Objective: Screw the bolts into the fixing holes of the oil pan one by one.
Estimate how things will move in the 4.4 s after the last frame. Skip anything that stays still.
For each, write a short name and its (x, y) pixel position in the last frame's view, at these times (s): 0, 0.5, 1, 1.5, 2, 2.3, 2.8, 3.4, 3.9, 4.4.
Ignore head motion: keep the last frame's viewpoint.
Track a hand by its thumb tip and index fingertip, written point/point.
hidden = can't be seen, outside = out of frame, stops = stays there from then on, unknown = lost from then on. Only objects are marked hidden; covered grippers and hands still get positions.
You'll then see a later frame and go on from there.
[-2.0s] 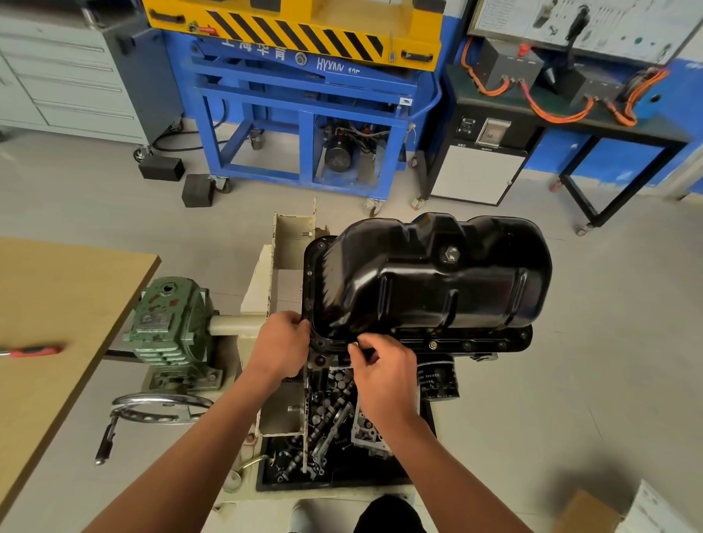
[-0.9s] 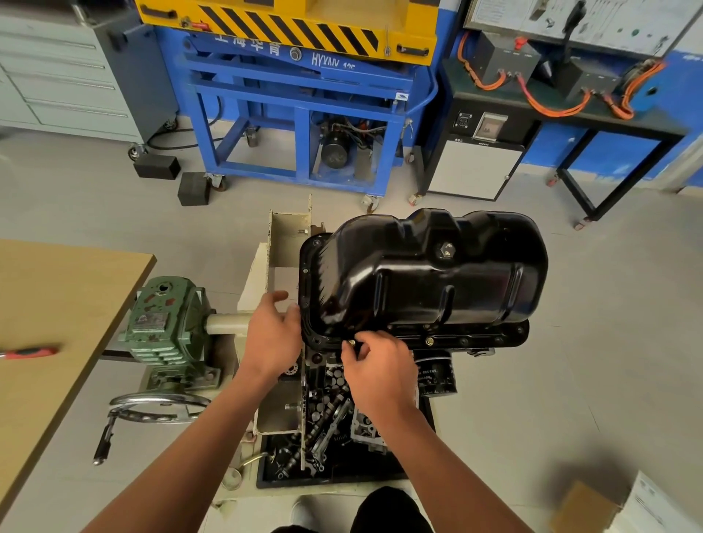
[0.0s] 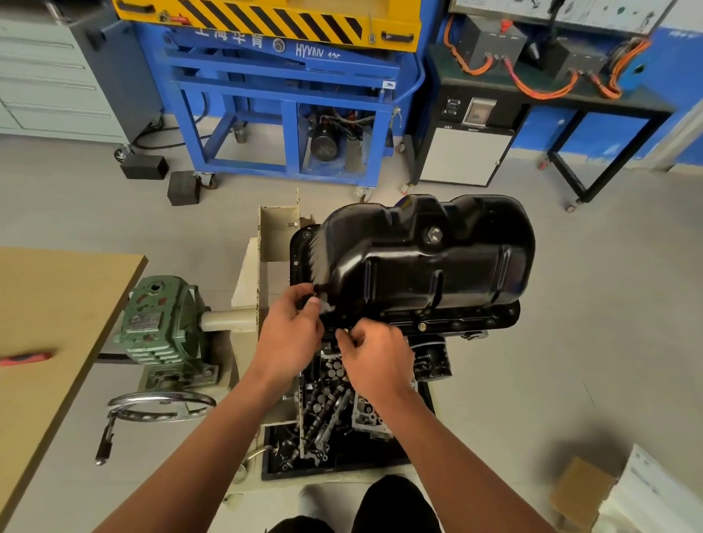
brass-colored hex bolt: hidden hidden (470, 309) (498, 301) (459, 320) stops
left hand: (311, 295)/(319, 284) (379, 293)/(393, 286) (456, 299)/(474, 299) (474, 287)/(483, 278) (417, 162)/(426, 159) (414, 173)/(425, 172) (414, 175)/(424, 174) (416, 177)/(425, 176) stops
right hand: (337, 328)/(349, 342) (383, 336)/(368, 316) (475, 308)/(458, 327) (493, 306)/(494, 295) (461, 322)/(453, 322) (457, 322)/(459, 335) (455, 320)/(453, 325) (456, 319)/(454, 328) (450, 315)/(458, 328) (454, 317)/(463, 333)

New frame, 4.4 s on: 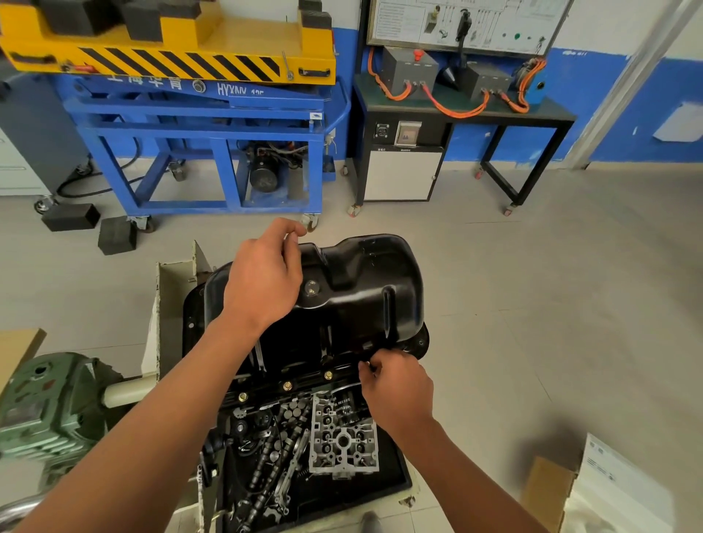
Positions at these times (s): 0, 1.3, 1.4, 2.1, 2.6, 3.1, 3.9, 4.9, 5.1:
brass-colored hex bolt: hidden hidden hidden hidden hidden hidden hidden (411, 372) (411, 352)
handful of small bolts: hidden hidden hidden hidden hidden (407, 360) (413, 408) hidden hidden
left hand: (289, 234)/(301, 230) (291, 232)/(303, 230) (291, 231)/(303, 230) (287, 231)/(301, 230) (353, 259)/(376, 274) (399, 289)/(447, 333) (395, 337)/(440, 371) (404, 361)/(416, 395) (390, 339)/(395, 368)
right hand: (362, 359)/(371, 376) (360, 356)/(372, 374) (355, 358)/(372, 374) (358, 358)/(369, 377) (358, 360)/(370, 371) (414, 365)/(413, 373) (417, 390)/(410, 398) (408, 374)/(405, 375) (411, 356)/(407, 354)

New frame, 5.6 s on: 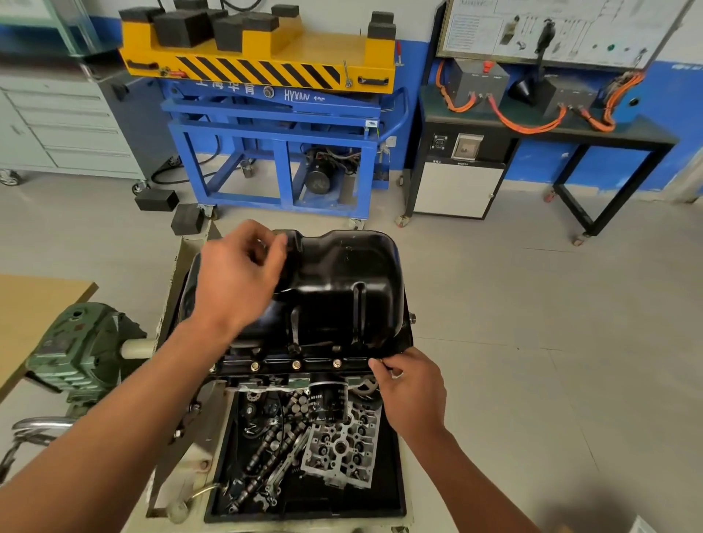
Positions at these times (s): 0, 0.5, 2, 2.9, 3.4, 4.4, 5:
left hand: (281, 235)/(274, 250) (261, 221)/(256, 236) (264, 226)/(259, 241) (262, 229)/(257, 246) (263, 229)/(257, 244) (204, 274)/(226, 308) (174, 362)/(179, 379)
right hand: (372, 359)/(374, 366) (367, 359)/(374, 368) (374, 351)/(376, 366) (376, 357)/(378, 372) (372, 352)/(382, 372) (315, 349)/(312, 368) (123, 404)/(133, 408)

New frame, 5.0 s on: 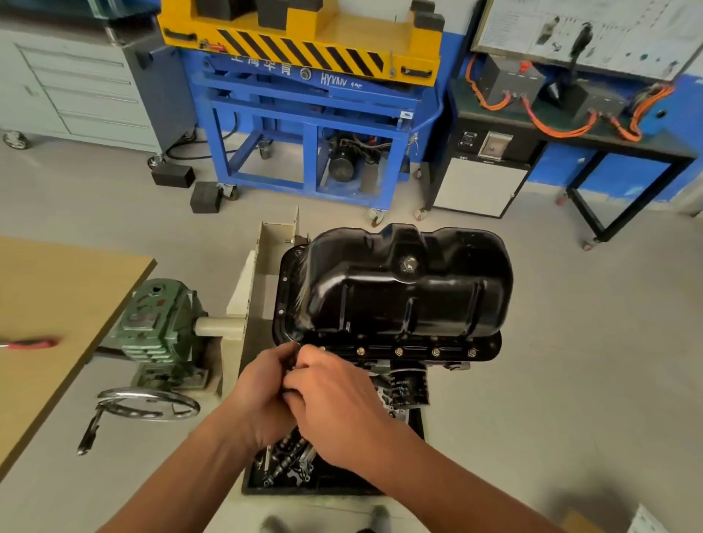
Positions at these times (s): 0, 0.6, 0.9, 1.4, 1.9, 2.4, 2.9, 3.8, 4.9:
brass-colored hex bolt: hidden (310, 354) (301, 356) (285, 342) (294, 344) stops
left hand: (303, 343)/(319, 359) (311, 344)/(316, 363) (299, 350)/(298, 363) (282, 341)/(279, 351) (271, 315)/(278, 317) (293, 266)/(301, 261) (290, 268)/(294, 259) (289, 269)/(296, 259) (288, 273)/(296, 261)
right hand: (282, 379)/(280, 384) (314, 351)/(309, 341) (298, 355)/(296, 348) (285, 341)/(281, 335) (289, 338)/(288, 343) (286, 341)/(287, 352) (283, 344)/(290, 362) (282, 339)/(287, 348) (278, 342)/(289, 340)

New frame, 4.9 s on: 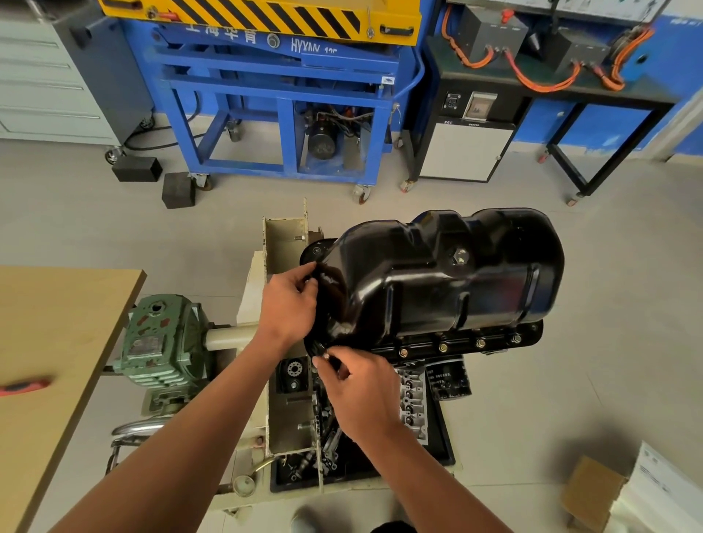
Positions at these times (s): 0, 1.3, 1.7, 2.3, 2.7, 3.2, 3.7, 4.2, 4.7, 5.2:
brass-colored hex bolt: (325, 355) hidden (356, 355) stops
brass-colored hex bolt: hidden hidden hidden (660, 326) (612, 301) (543, 314) (541, 308) (544, 323) stops
handful of small bolts: hidden (403, 313) (568, 320) hidden hidden hidden hidden hidden hidden hidden
left hand: (310, 278)/(314, 262) (375, 248)/(432, 262) (547, 272)/(605, 303) (653, 327)/(653, 344) (597, 290)/(604, 304) (544, 210)/(536, 209) (527, 205)/(521, 202) stops
right hand: (315, 357)/(324, 352) (456, 321)/(447, 327) (595, 336)/(591, 341) (641, 337)/(632, 309) (597, 308)/(599, 300) (540, 317)/(534, 315) (538, 308)/(531, 308) (540, 316)/(524, 315) (533, 320)/(527, 317) (539, 328)/(524, 317)

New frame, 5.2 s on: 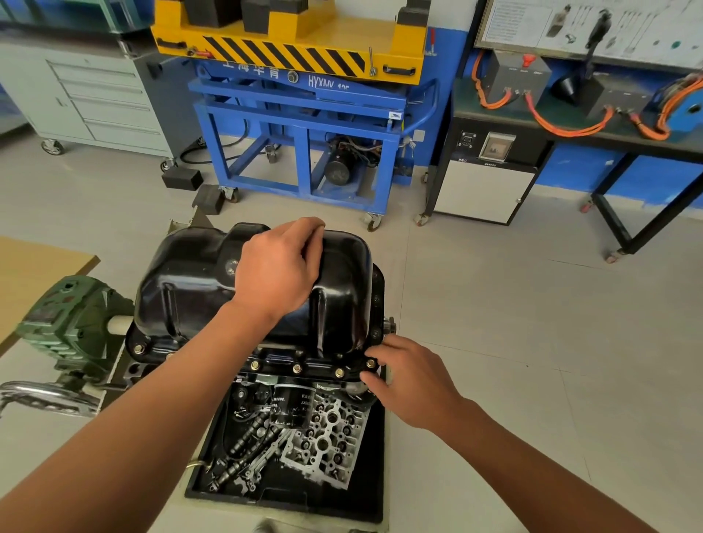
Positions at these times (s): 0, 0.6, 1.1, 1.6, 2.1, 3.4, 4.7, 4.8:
left hand: (316, 226)/(317, 224) (316, 227)/(317, 224) (317, 224)/(317, 224) (273, 172)/(320, 188) (263, 162)/(313, 176) (305, 206)/(317, 198) (329, 216)/(312, 242) (329, 216)/(313, 243)
right hand: (362, 365)/(361, 353) (367, 355)/(363, 354) (359, 352)/(374, 365) (290, 234)/(282, 216) (278, 232)/(272, 233) (380, 326)/(374, 331) (375, 331)/(377, 338) (374, 331)/(378, 338)

